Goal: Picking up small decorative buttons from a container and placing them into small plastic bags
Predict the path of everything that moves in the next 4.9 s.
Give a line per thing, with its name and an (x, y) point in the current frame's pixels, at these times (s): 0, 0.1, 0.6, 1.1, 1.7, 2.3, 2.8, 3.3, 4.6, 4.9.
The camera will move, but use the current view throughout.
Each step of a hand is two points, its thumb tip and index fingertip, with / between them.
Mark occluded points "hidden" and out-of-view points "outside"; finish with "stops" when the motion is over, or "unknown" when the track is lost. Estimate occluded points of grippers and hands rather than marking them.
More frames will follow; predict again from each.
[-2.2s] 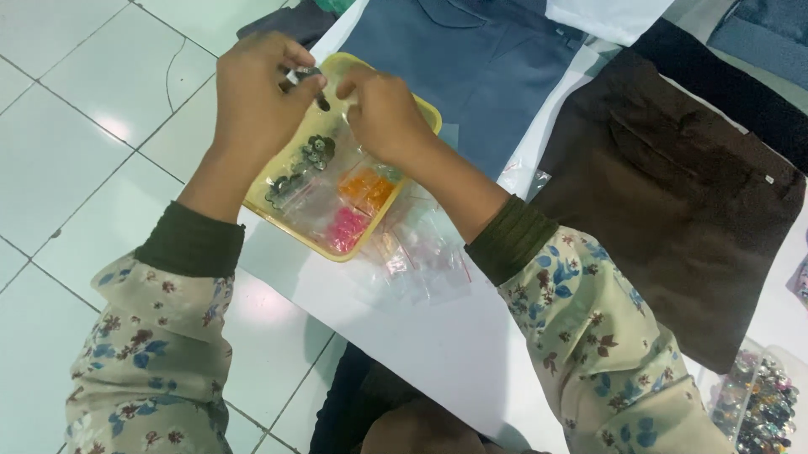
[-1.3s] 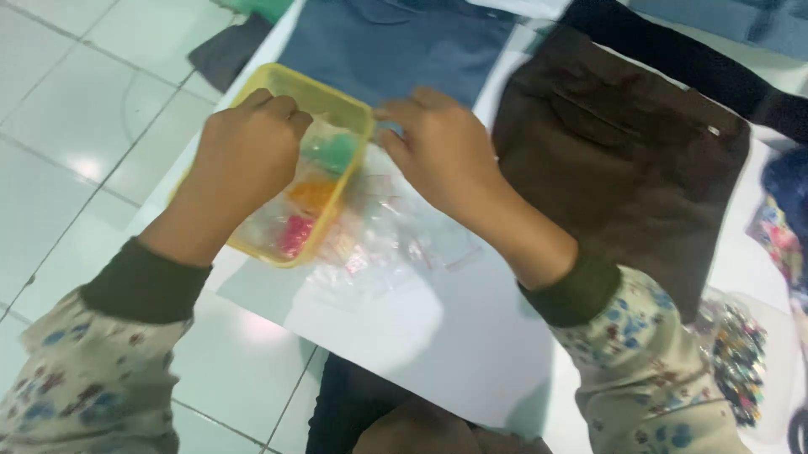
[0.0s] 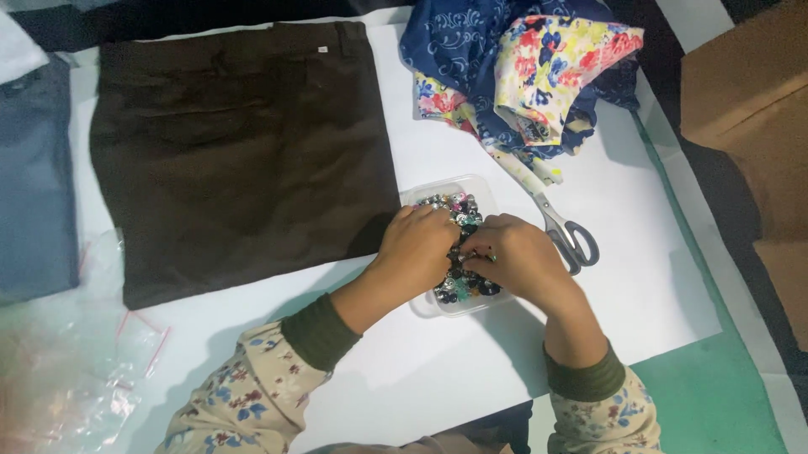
left hand: (444, 256)/(449, 242) (445, 255)/(449, 243) (451, 258)/(448, 245) (450, 246)/(448, 248) (446, 238)/(442, 240) (418, 241)/(423, 236) (305, 285)/(306, 274) (300, 283)/(300, 273) (435, 249)/(440, 246) (434, 249)/(443, 247)
right hand: (467, 262)/(463, 249) (468, 266)/(466, 252) (473, 259)/(469, 243) (473, 248)/(467, 234) (457, 270)/(454, 257) (445, 248)/(446, 241) (324, 298)/(320, 295) (321, 282)/(318, 283) (452, 265)/(451, 257) (461, 262)/(454, 253)

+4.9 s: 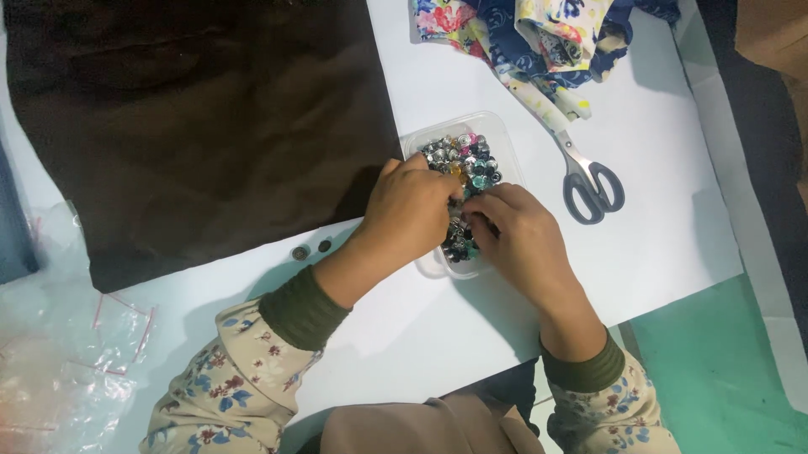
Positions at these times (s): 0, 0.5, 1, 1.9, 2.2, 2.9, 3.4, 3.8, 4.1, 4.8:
dark round button: hidden hidden hidden (372, 259) (291, 284) hidden hidden hidden hidden hidden
dark round button: hidden hidden hidden (399, 247) (325, 273) hidden hidden hidden hidden hidden
left hand: (442, 205)/(452, 201) (440, 202)/(443, 203) (439, 211)/(440, 212) (373, 253)/(368, 274) (293, 286)/(285, 298) (324, 272)/(323, 279) (444, 191)/(448, 183) (444, 184)/(446, 180) (439, 188)/(443, 192) (447, 197)/(454, 192)
right hand: (474, 219)/(466, 210) (468, 217)/(458, 209) (474, 219)/(472, 209) (399, 251)/(408, 251) (336, 272)/(330, 269) (352, 257)/(342, 250) (487, 154)/(483, 146) (470, 185)/(470, 174) (475, 204)/(468, 192) (476, 195)/(467, 184)

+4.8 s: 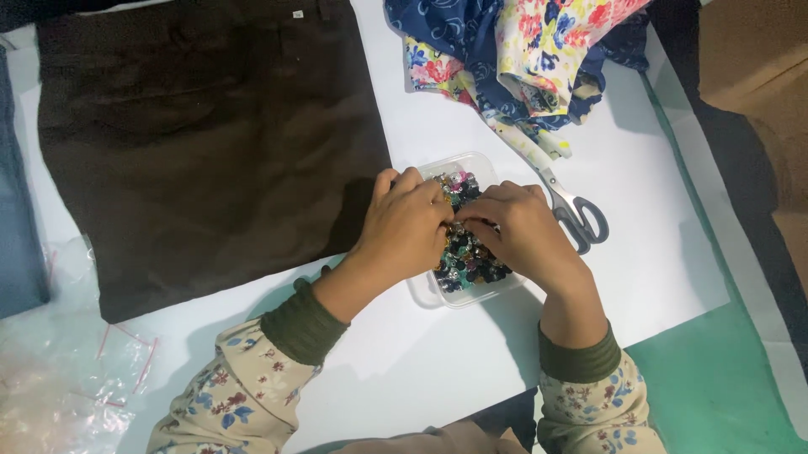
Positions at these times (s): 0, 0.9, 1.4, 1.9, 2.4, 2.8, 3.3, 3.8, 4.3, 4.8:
left hand: (440, 229)/(446, 225) (426, 217)/(427, 212) (433, 213)/(439, 207) (434, 216)/(435, 215) (431, 206)/(434, 206) (434, 217)/(435, 214) (432, 208)/(441, 205) (451, 206)/(449, 203) (448, 204)/(449, 203) (450, 223)/(458, 210)
right hand: (467, 228)/(458, 217) (447, 226)/(450, 217) (465, 212)/(464, 206) (469, 203)/(471, 197) (476, 195)/(479, 191) (476, 194)/(477, 189) (477, 194)/(480, 190) (476, 195)/(477, 191) (477, 194)/(478, 190) (481, 215)/(476, 208)

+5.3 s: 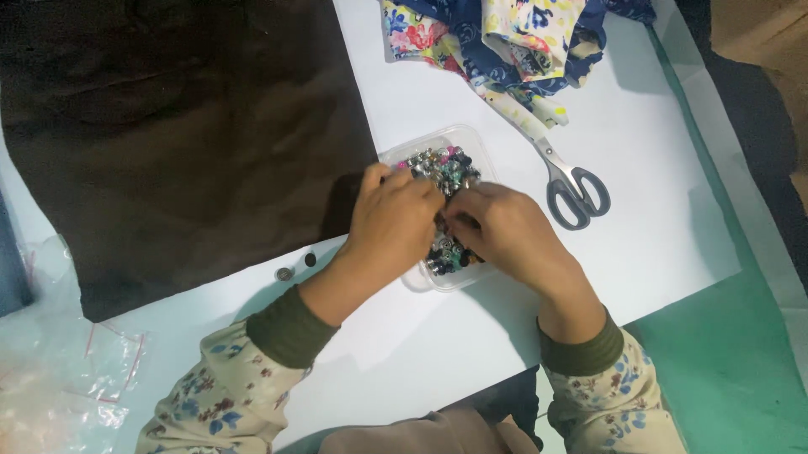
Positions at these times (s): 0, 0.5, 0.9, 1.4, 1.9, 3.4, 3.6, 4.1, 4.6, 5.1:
left hand: (430, 222)/(437, 207) (431, 243)/(425, 232) (418, 199)/(424, 188) (436, 222)/(437, 218) (470, 233)/(470, 232) (305, 307)/(294, 310) (295, 299)/(282, 303) (398, 235)/(395, 227) (432, 177)/(435, 171) (429, 196)/(437, 188)
right hand: (452, 229)/(452, 214) (460, 251)/(454, 236) (465, 192)/(461, 184) (463, 223)/(449, 217) (478, 201)/(477, 193) (323, 293)/(315, 288) (317, 291)/(305, 285) (455, 180)/(452, 176) (470, 178)/(463, 166) (470, 184)/(474, 180)

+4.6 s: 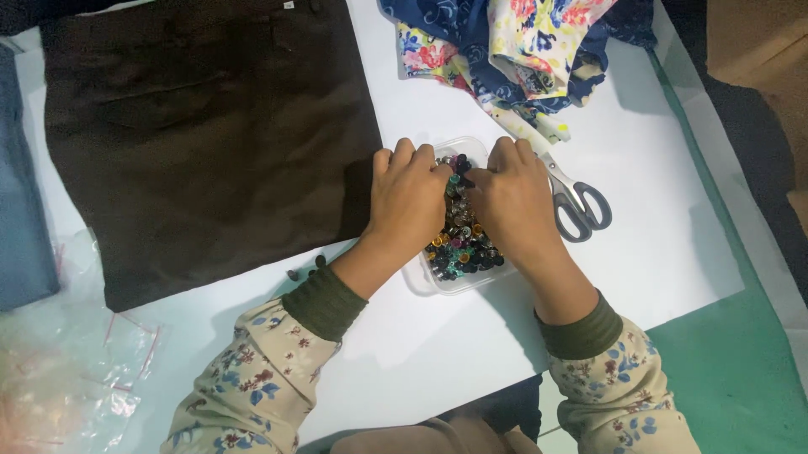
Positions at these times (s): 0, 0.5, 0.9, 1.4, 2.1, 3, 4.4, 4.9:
left hand: (439, 185)/(443, 179) (436, 204)/(444, 196) (431, 186)/(443, 175) (470, 226)/(470, 222) (464, 209)/(470, 203) (321, 305)/(316, 301) (153, 312)/(131, 300) (72, 355)/(42, 323)
right hand: (476, 188)/(469, 176) (476, 193)/(480, 190) (475, 184)/(476, 179) (487, 202)/(496, 199) (485, 199)/(489, 194) (334, 303)/(328, 300) (188, 335)/(168, 332) (91, 321)/(74, 315)

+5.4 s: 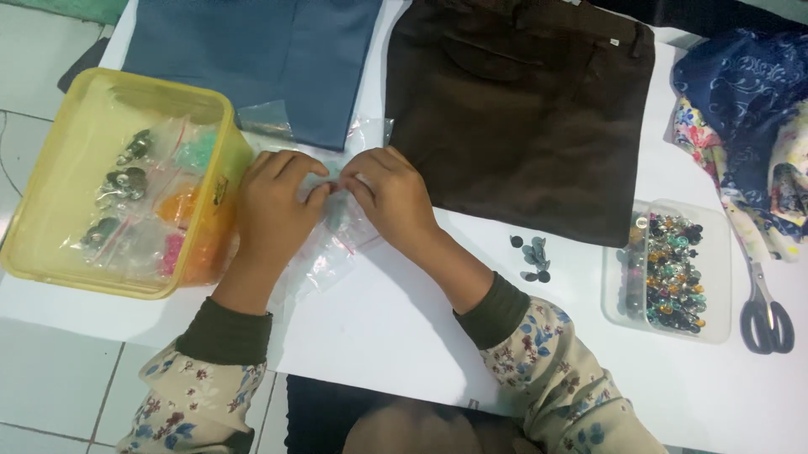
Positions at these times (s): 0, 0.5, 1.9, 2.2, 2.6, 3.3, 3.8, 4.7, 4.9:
small clear zip bag: (333, 189) (416, 188) (558, 243) (564, 242) (553, 242) (533, 251) (532, 251) (537, 256) (537, 256)
left hand: (323, 187)/(322, 177) (405, 173)/(402, 175) (569, 264)/(572, 230) (570, 256)/(570, 230) (559, 265)/(560, 218) (554, 281)/(554, 244) (551, 269)/(549, 237) (557, 278)/(552, 242) (559, 279)/(554, 243)
right hand: (344, 179)/(342, 178) (442, 200)/(441, 199) (575, 241)/(576, 238) (577, 245)/(576, 242) (571, 262)/(574, 253) (567, 264)/(565, 256) (549, 281)/(550, 272) (560, 279)/(565, 274) (555, 281)/(556, 278)

